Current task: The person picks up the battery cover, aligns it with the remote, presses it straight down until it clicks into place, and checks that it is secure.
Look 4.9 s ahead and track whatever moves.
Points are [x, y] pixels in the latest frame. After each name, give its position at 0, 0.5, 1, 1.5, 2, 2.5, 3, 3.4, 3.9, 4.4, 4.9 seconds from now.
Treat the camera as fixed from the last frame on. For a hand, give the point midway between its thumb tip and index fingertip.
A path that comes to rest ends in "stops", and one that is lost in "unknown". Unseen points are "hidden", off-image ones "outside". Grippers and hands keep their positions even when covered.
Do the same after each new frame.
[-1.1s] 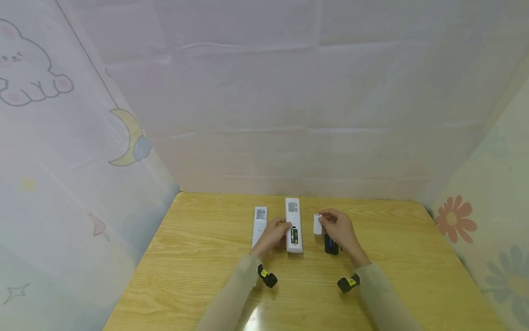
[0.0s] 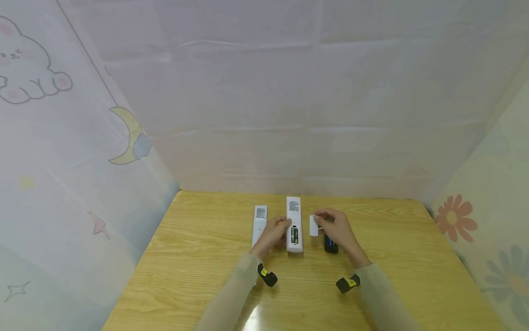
white battery cover: [313, 225] [310, 226] [307, 227] [302, 228] [300, 227] stops
right hand: [320, 217] [317, 217] [314, 218] [309, 218] [307, 219] [305, 221] stops

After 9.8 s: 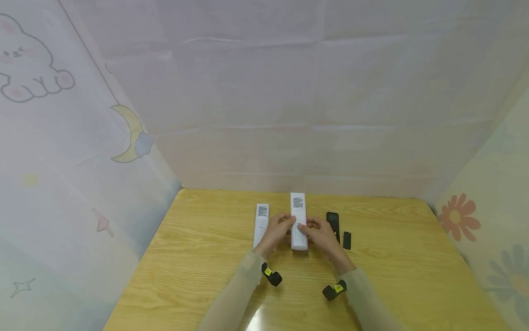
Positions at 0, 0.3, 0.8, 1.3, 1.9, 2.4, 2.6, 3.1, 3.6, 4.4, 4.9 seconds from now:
left hand: [301, 217] [300, 217] [300, 218] [299, 220] [299, 223] [298, 226] stops
right hand: [307, 223] [307, 223] [306, 224] [306, 226] [307, 227] [306, 230] [306, 230] [305, 230] stops

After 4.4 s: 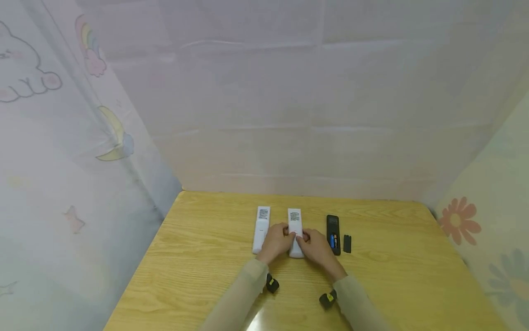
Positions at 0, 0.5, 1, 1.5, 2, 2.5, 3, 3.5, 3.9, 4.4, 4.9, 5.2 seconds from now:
left hand: [297, 231] [298, 231] [298, 232] [307, 227] [317, 229] [325, 231] [334, 236] [337, 236] [338, 238] stops
right hand: [304, 236] [305, 237] [309, 237] [322, 233] [338, 232] [351, 234] [355, 238] stops

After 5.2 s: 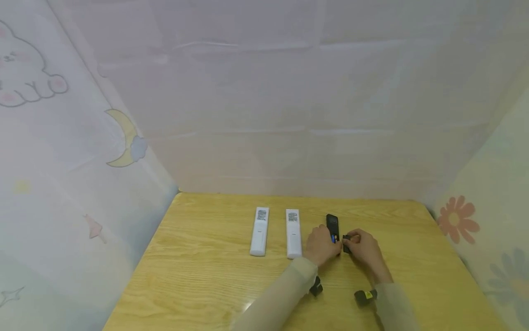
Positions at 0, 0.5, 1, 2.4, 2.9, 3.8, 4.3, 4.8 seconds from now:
black remote control: [333, 234] [333, 235] [333, 236] [330, 232] [330, 231] [326, 226] stops
black battery cover: [346, 244] [346, 244] [346, 243] [349, 242] [349, 237] [343, 228] [340, 226] [337, 225]
left hand: [340, 241] [337, 233] [335, 235] [334, 226] [332, 225] [329, 220] stops
right hand: [353, 239] [353, 239] [353, 239] [356, 238] [356, 230] [352, 220] [349, 219] [346, 217]

